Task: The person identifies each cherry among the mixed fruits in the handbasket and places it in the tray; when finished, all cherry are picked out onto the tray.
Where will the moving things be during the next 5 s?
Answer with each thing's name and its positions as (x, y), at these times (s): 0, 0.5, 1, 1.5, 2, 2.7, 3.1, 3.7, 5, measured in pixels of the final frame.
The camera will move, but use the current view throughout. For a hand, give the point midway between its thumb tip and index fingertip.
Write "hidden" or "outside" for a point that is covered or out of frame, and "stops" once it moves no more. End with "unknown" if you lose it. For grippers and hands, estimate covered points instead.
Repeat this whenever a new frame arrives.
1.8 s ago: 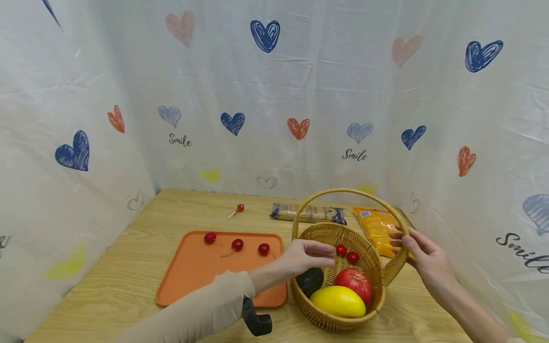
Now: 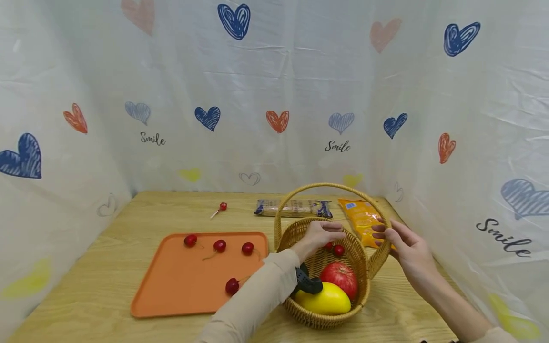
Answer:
red cherry: (339, 251) (339, 251) (341, 253) (342, 255) (339, 242) (325, 261) (305, 270) (240, 262) (202, 284)
left hand: (344, 232) (345, 247) (344, 258) (346, 258) (342, 242) (330, 259) (309, 266) (243, 257) (206, 281)

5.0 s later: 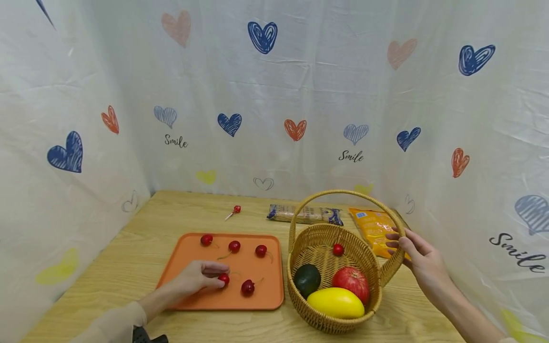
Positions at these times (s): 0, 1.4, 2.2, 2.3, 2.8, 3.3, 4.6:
left hand: (224, 279) (225, 247) (263, 251) (274, 254) (318, 276) (323, 267) (351, 231)

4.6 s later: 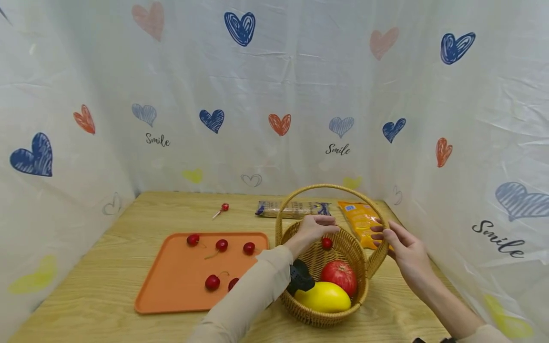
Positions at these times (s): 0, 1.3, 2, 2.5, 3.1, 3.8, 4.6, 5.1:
red cherry: (327, 243) (330, 250) (330, 248) (329, 247) (322, 260) (294, 257) (196, 248) (183, 264)
left hand: (338, 226) (333, 245) (334, 246) (333, 244) (328, 255) (299, 255) (197, 242) (182, 257)

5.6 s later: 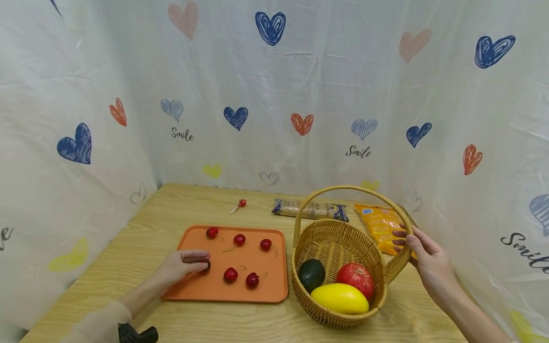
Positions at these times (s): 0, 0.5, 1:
left hand: (205, 261) (203, 257) (215, 241)

